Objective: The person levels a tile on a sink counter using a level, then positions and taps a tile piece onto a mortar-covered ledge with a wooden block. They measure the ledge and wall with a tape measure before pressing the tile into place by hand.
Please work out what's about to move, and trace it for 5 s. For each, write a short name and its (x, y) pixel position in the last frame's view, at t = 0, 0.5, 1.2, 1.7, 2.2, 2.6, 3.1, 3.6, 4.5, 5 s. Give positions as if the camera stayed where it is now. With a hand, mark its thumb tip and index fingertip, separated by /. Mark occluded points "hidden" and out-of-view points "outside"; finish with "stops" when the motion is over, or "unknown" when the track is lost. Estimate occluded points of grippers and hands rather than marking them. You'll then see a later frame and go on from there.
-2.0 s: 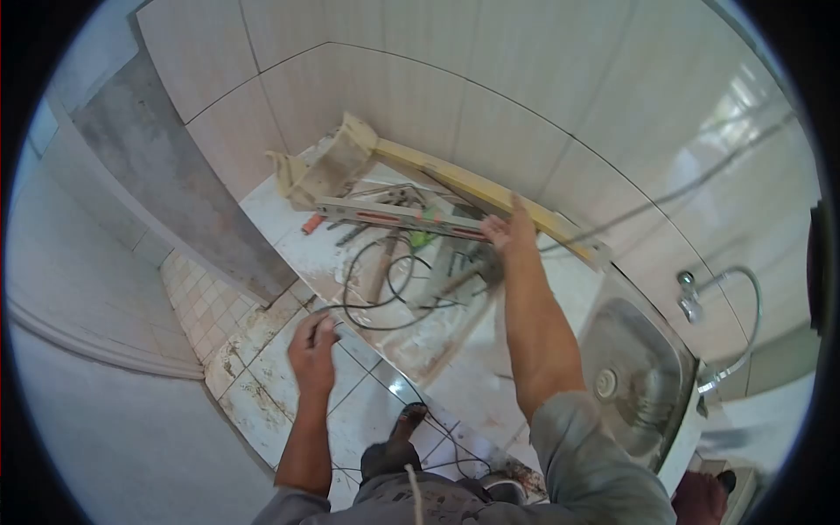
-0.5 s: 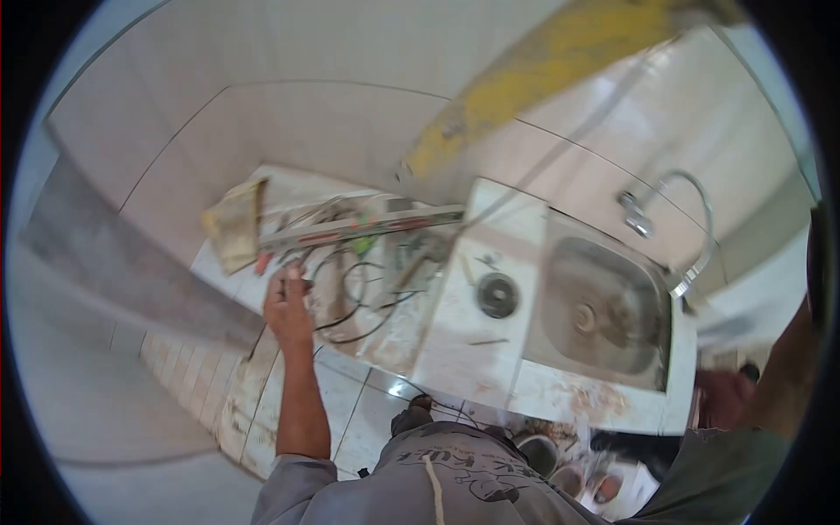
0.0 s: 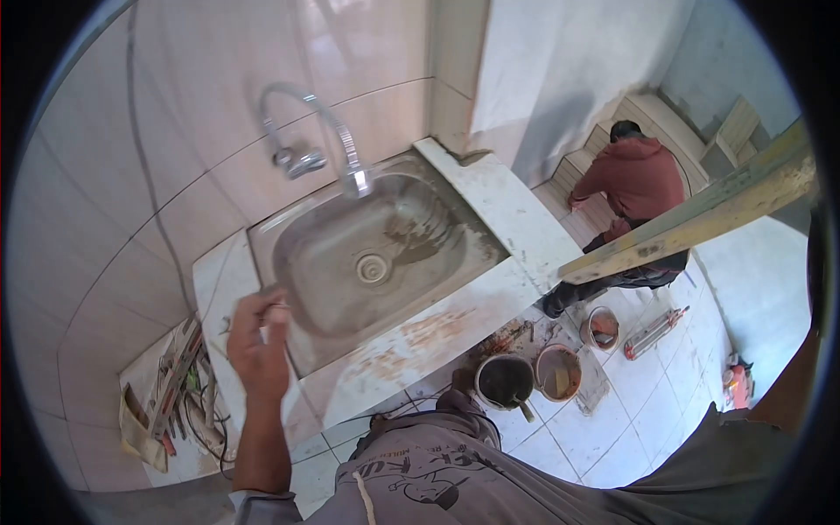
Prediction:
long yellow spirit level: (434, 146) (647, 141) (533, 138) (514, 142) (503, 156) (498, 173) (508, 182) (501, 178) (496, 177) (517, 185)

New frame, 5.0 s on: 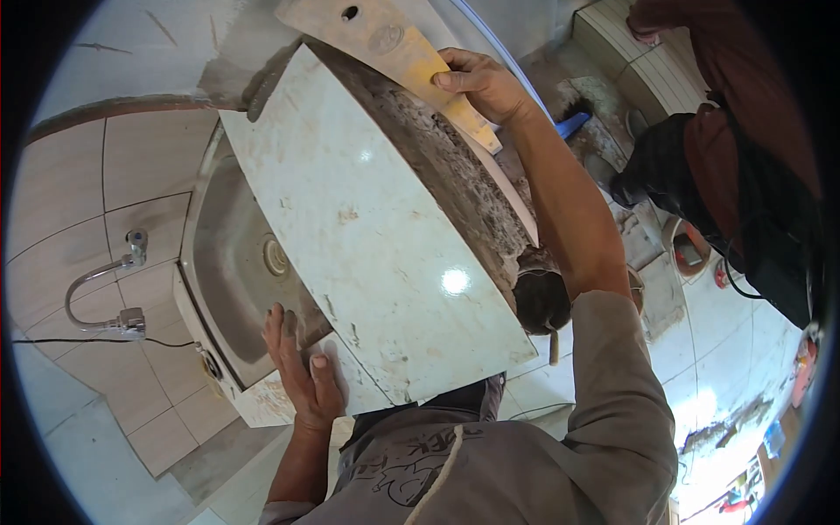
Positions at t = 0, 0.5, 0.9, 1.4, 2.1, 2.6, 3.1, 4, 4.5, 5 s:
long yellow spirit level: (417, 66) (458, 134) (486, 209) (489, 219) (498, 226) (503, 232) (511, 217) (367, 54) stops
left hand: (319, 355)/(291, 316) (315, 355)/(293, 316) (314, 354)/(293, 317) (316, 355)/(295, 319) (318, 355)/(297, 320) (315, 357)/(296, 321) (312, 358)/(296, 326) (305, 353)/(286, 321) (307, 354)/(291, 322) (301, 357)/(288, 320)
right hand: (435, 79)/(422, 70) (497, 166)/(483, 145) (529, 231)/(513, 202) (536, 245)/(519, 217) (538, 254)/(530, 210) (534, 272)/(511, 230) (532, 258)/(512, 216) (389, 77)/(378, 58) (380, 83)/(392, 63) (371, 81)/(399, 54)

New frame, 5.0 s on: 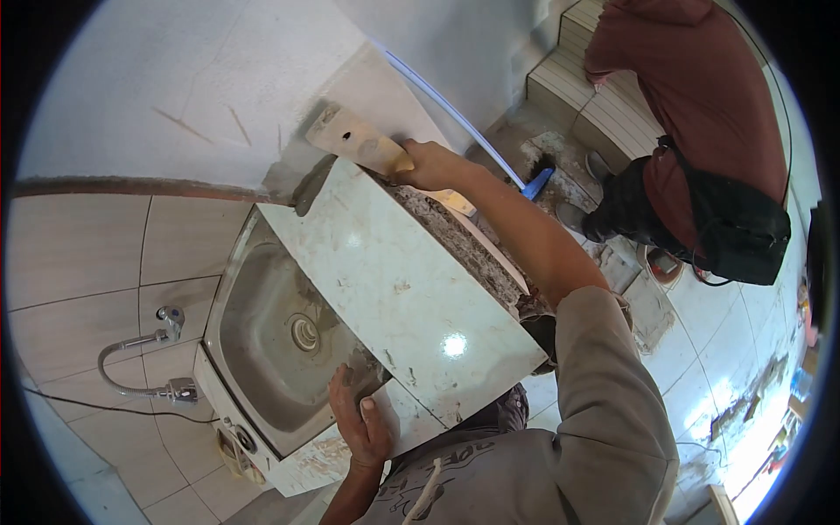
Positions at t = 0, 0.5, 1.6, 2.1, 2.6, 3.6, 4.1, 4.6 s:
long yellow spirit level: (381, 155) (361, 143) (358, 134) (362, 137) (360, 132) (369, 137) (367, 131) (368, 130)
right hand: (391, 182)/(405, 156) (371, 174)/(390, 141) (371, 164)/(385, 123) (373, 164)/(388, 127) (373, 163)/(389, 125) (364, 164)/(380, 121) (366, 162)/(384, 125) (366, 161)/(384, 127)

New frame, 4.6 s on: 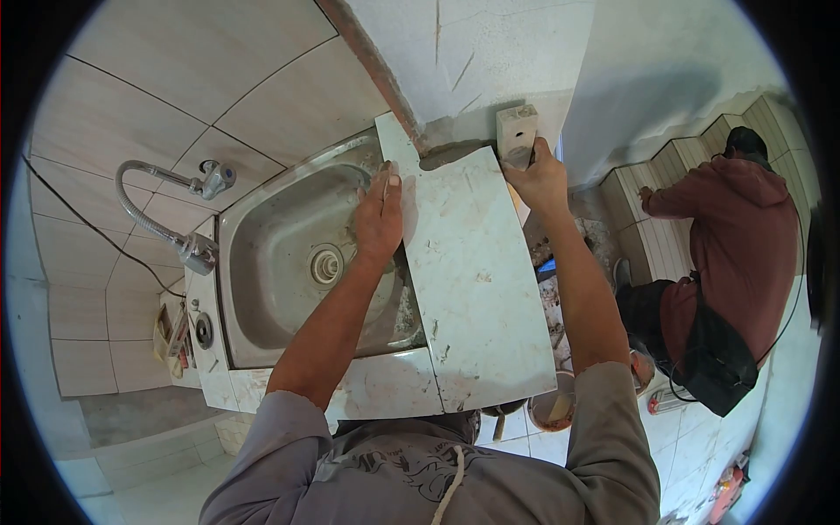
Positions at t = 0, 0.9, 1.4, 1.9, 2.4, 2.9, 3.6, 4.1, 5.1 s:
left hand: (395, 181)/(388, 167) (401, 190)/(390, 171) (414, 263)/(401, 233) unknown

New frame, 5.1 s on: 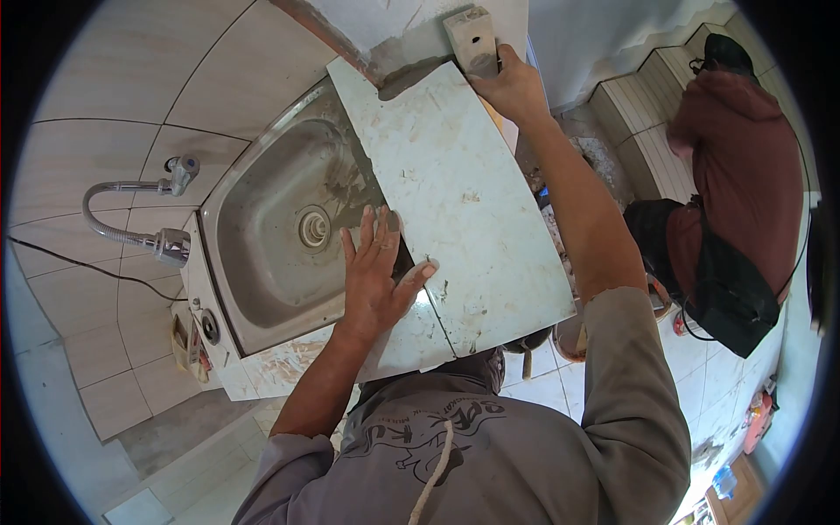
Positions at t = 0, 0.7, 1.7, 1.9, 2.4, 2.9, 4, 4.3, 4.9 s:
long yellow spirit level: (479, 55) (478, 56) (477, 61) (476, 61) (520, 83) (584, 168) (573, 256) (571, 256) (566, 253)
right hand: (467, 80)/(496, 53) (468, 82)/(498, 57) (468, 88)/(497, 71) (467, 88)/(494, 66) (511, 109)/(540, 82) (571, 204)/(603, 172) (566, 280)/(589, 248) (567, 281)/(589, 248) (584, 270)/(586, 243)

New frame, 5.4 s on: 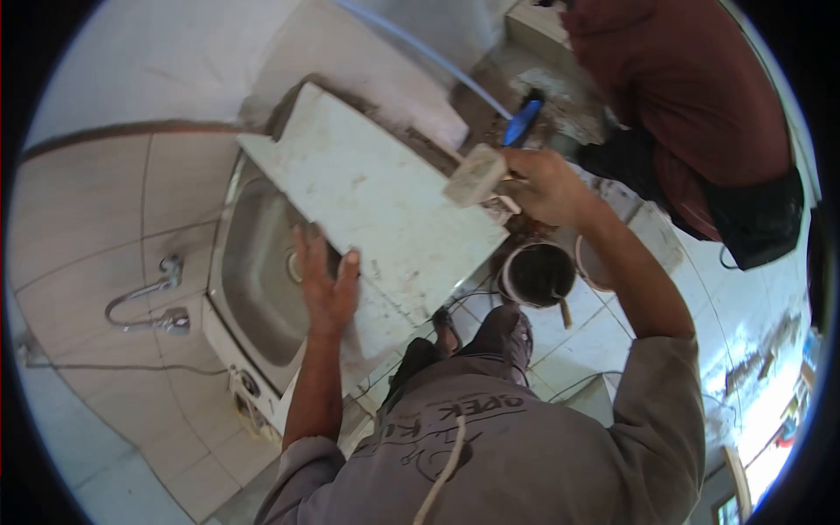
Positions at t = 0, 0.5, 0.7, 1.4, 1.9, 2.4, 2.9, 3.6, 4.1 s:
long yellow spirit level: (478, 177) (496, 168) (497, 165) (505, 163) (508, 163) (509, 163) (512, 160) (515, 158) (521, 162)

